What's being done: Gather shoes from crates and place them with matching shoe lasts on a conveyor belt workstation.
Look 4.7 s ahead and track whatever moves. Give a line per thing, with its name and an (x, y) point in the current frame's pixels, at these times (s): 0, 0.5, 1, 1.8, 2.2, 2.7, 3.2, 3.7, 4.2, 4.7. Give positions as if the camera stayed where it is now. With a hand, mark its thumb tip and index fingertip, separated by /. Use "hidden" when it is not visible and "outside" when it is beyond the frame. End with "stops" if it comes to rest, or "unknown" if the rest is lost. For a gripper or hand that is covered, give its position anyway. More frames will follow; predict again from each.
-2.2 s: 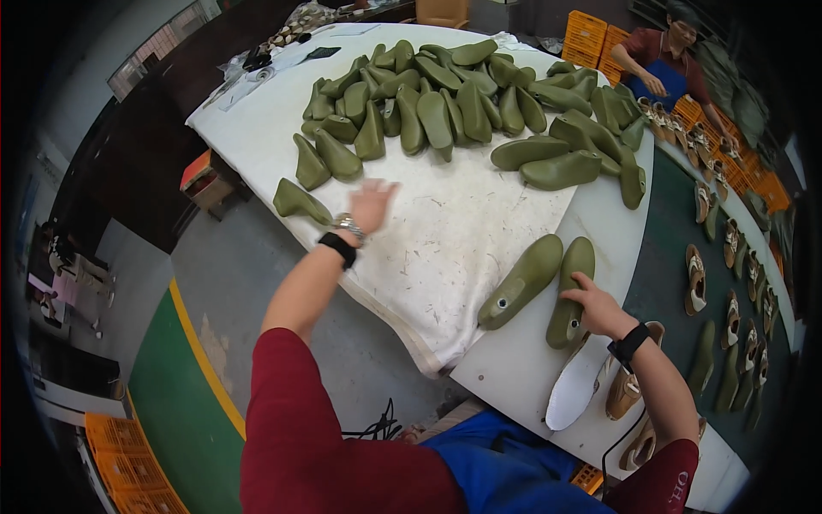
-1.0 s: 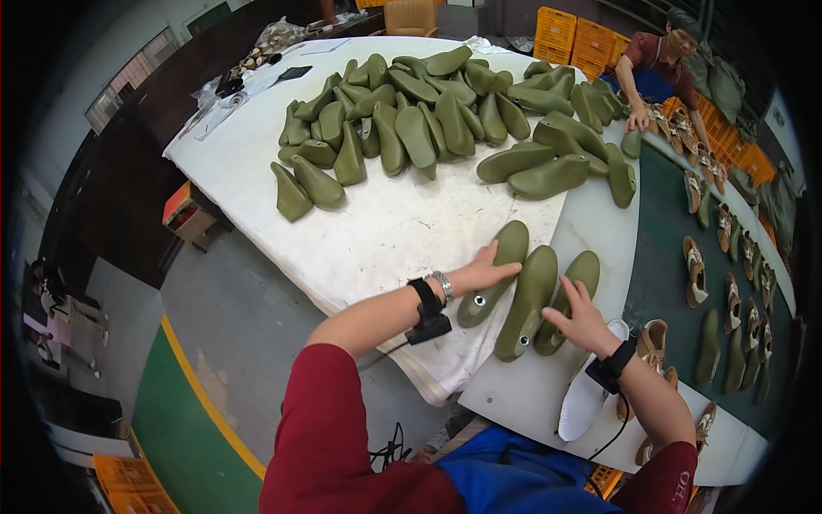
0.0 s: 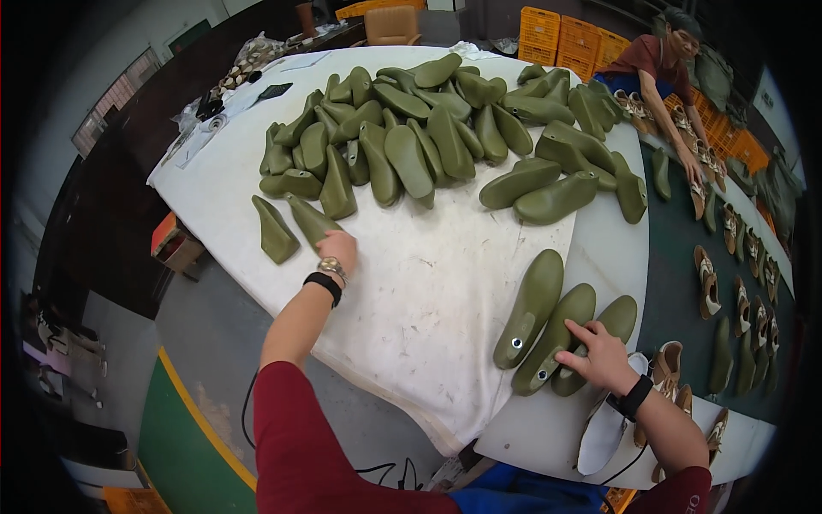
green shoe last: (601, 339) (598, 338) (600, 337) (602, 339) (602, 339) (601, 341) (617, 341) (672, 296) (688, 313) (688, 313)
green shoe last: (313, 222) (478, 281) (493, 298) stops
green shoe last: (337, 186) (337, 186) (344, 181) (450, 288) stops
green shoe last: (275, 231) (275, 231) (275, 231) (275, 231) (262, 218) (400, 268) (421, 273) (411, 285) stops
tan and white sneaker: (664, 375) (664, 375) (664, 375) (664, 375) (664, 375) (664, 375) (664, 375) (664, 375) (656, 388) (640, 397)
tan and white sneaker: (608, 421) (608, 421) (608, 421) (608, 421) (608, 421) (608, 421) (608, 421) (608, 421) (608, 421) (608, 384)
left hand: (341, 252)/(338, 229) (459, 300)/(454, 268) (361, 206)/(331, 194) (399, 290)/(389, 249) (281, 232)/(263, 211) (373, 316)/(381, 275) (416, 310)/(402, 274) (490, 355)/(498, 310) (557, 379)/(580, 352) (573, 409)/(581, 376)
right hand: (557, 360)/(570, 325) (556, 359)/(570, 323) (556, 366)/(570, 329) (555, 355)/(568, 321) (545, 358)/(557, 324) (550, 360)/(564, 336) (613, 351)/(617, 313) (670, 306)/(675, 284) (659, 393)/(660, 369) (640, 392)/(649, 374)

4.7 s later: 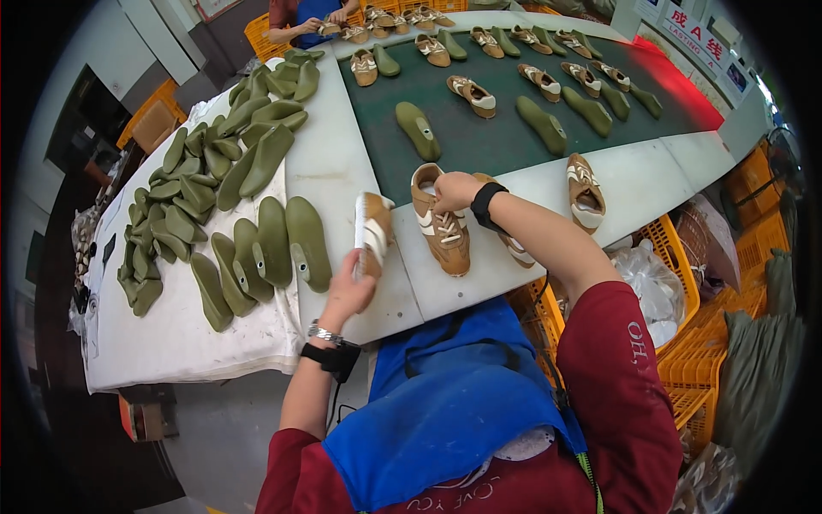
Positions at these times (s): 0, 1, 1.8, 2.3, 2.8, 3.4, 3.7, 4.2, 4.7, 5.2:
tan and white sneaker: (441, 220) (356, 185) (377, 210) (387, 221) (387, 213) (374, 216) (371, 215) (400, 136) (399, 98) (399, 98)
tan and white sneaker: (372, 236) (401, 273) (401, 273) (401, 273) (401, 273) (401, 273) (401, 273) (401, 273) (401, 273) (388, 246)
left hand: (369, 278)/(357, 251) (395, 224)/(336, 175) (354, 222)/(351, 208) (352, 223)/(347, 211) (362, 249)/(376, 245) (366, 243)/(365, 200) (344, 218)/(342, 180) (306, 275)/(294, 254) (312, 276)/(294, 250) (326, 258)/(308, 232)
right hand: (439, 217)/(440, 198) (398, 202)/(391, 209) (395, 238)/(380, 212) (414, 254)/(406, 249) (443, 207)/(447, 185) (392, 301)/(386, 280) (398, 286)/(392, 263) (407, 146)/(405, 133) (412, 138)/(405, 136) (393, 241)/(400, 222)

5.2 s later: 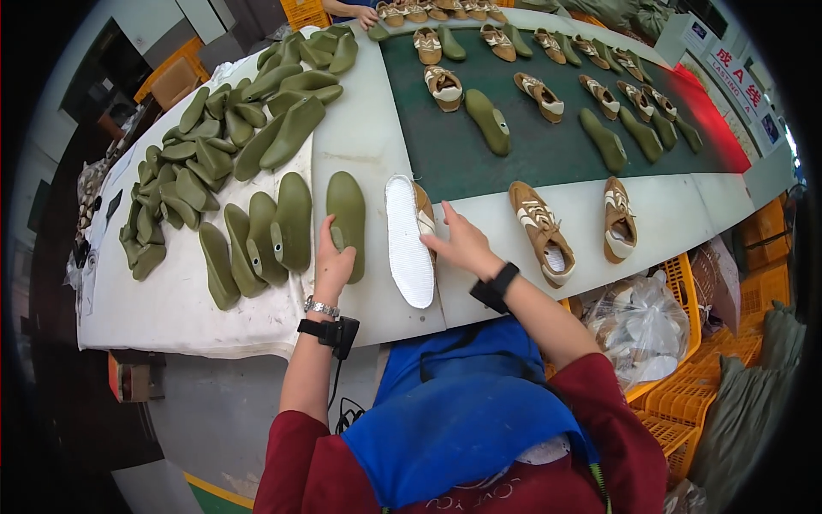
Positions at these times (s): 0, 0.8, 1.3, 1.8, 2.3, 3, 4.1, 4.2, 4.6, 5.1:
green shoe last: (345, 225) (352, 223) (357, 221) (374, 210) (420, 135) (428, 138) stops
tan and white sneaker: (411, 239) (379, 224) (355, 58) (348, 57) (348, 57) hidden hidden hidden hidden hidden
tan and white sneaker: (541, 233) (541, 233) (541, 233) (541, 233) (541, 233) (519, 238) (481, 218) (482, 214) (469, 210) (469, 214)
left hand: (351, 248)/(334, 217) (371, 228)/(364, 204) (368, 262)/(347, 232) (369, 249)/(366, 231) (375, 263)/(378, 243) (495, 263)/(493, 234) (453, 239)/(474, 230) (457, 253)/(476, 253) (441, 242)/(471, 220) (444, 245)/(471, 222)
right hand: (428, 241)/(436, 221) (420, 281)/(419, 245) (358, 85)/(367, 68) (386, 251)/(390, 217) (442, 159)/(455, 140) (536, 254)/(538, 240) (505, 243)/(506, 222) (527, 219)/(536, 202) (498, 235)/(507, 219) (497, 241)/(506, 227)

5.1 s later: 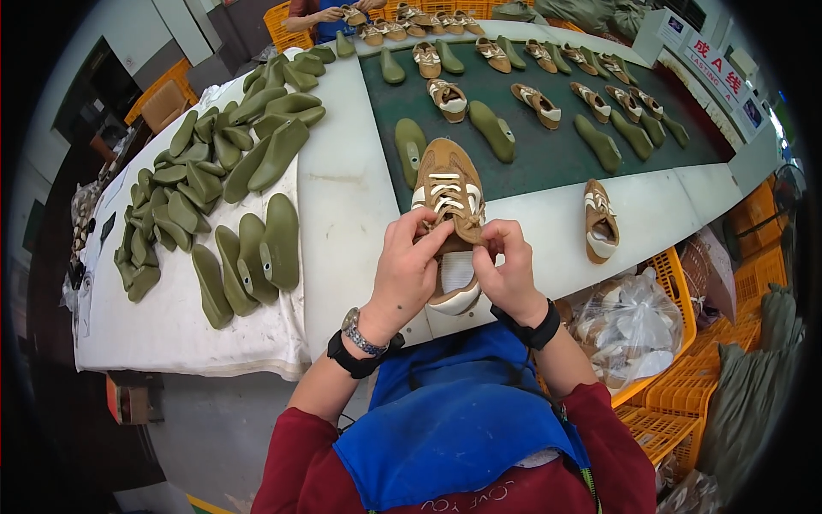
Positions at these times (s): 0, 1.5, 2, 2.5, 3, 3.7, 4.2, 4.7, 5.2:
green shoe last: (411, 149) (411, 149) (420, 147) (431, 143) (427, 149) (434, 146) stops
green shoe last: (283, 242) (283, 240) (282, 235) (284, 238) (282, 236) (365, 253) (395, 221) stops
tan and white sneaker: (450, 222) (383, 114) (386, 110) (390, 109) stops
tan and white sneaker: (600, 220) (600, 220) (600, 220) (600, 220) (600, 220) (594, 219) (500, 208) (448, 236) (444, 232)
left hand: (426, 254)/(451, 230) (284, 267)/(278, 248) (281, 265)/(276, 246) (282, 271)/(277, 254) (280, 265)/(274, 247) (357, 286)/(355, 261) (471, 253)/(458, 201) (422, 239)/(422, 226) (412, 243)/(412, 229)
right hand: (478, 247)/(486, 233) (398, 142)/(400, 120) (427, 161)/(431, 150) (387, 135)/(388, 131) (428, 159)/(432, 145) (581, 250)/(586, 244) (502, 282)/(508, 267) (471, 240)/(464, 214) (469, 258)/(447, 247)

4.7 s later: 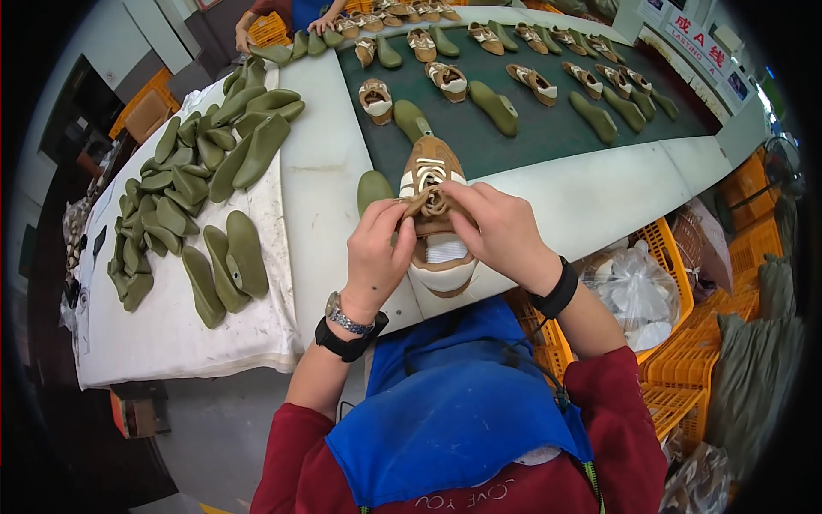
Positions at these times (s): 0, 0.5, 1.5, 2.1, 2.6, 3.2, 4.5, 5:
green shoe last: (375, 199) (375, 199) (374, 228) (378, 230) (402, 216) (384, 229) (381, 215) (390, 210)
green shoe last: (247, 253) (247, 253) (247, 253) (247, 253) (264, 228) (282, 225) (346, 226) (346, 226)
green shoe last: (225, 269) (225, 269) (225, 269) (236, 259) (237, 244) (245, 240) (313, 237) (313, 237)
green shoe last: (203, 287) (203, 287) (203, 287) (203, 287) (203, 287) (203, 287) (220, 279) (289, 255)
tan and white sneaker: (435, 216) (430, 212) (451, 213) (518, 219) stops
left hand: (408, 219)/(407, 206) (399, 224)/(398, 209) (379, 250)/(364, 202) (251, 255)/(227, 250) (262, 234)/(247, 218) (270, 221)/(270, 226) (231, 276)/(208, 272) (286, 233)/(266, 211)
right hand: (458, 217)/(449, 190) (458, 236)/(434, 226) (465, 261)/(466, 243) (407, 239)/(398, 211) (400, 213)/(388, 201) (380, 237)/(369, 226) (356, 226)/(359, 204) (367, 223)/(368, 202)

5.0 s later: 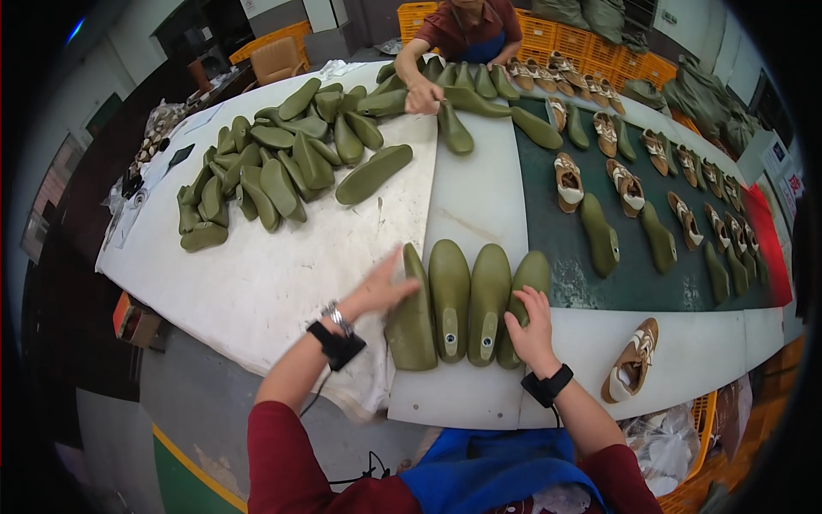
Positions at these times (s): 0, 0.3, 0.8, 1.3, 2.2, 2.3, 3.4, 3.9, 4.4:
green shoe last: (312, 163) (312, 163) (312, 163) (329, 174) (395, 120) stops
green shoe last: hidden hidden hidden hidden hidden hidden (287, 185) (352, 145) (398, 136)
left hand: (415, 284)/(397, 244) (352, 204)/(322, 194) (342, 180)/(311, 162) (336, 185)/(312, 190) (330, 171)/(311, 152) (318, 185)/(299, 164) (295, 188)/(284, 191) (333, 149)/(346, 146) (356, 222)/(346, 198)
right hand: (509, 317)/(518, 296) (508, 329)/(513, 310) (514, 328)/(515, 312) (511, 326)/(513, 311) (503, 327)/(505, 313) (505, 327)/(507, 314) (505, 330)/(505, 316) (501, 324)/(501, 311) (497, 321)/(498, 308)

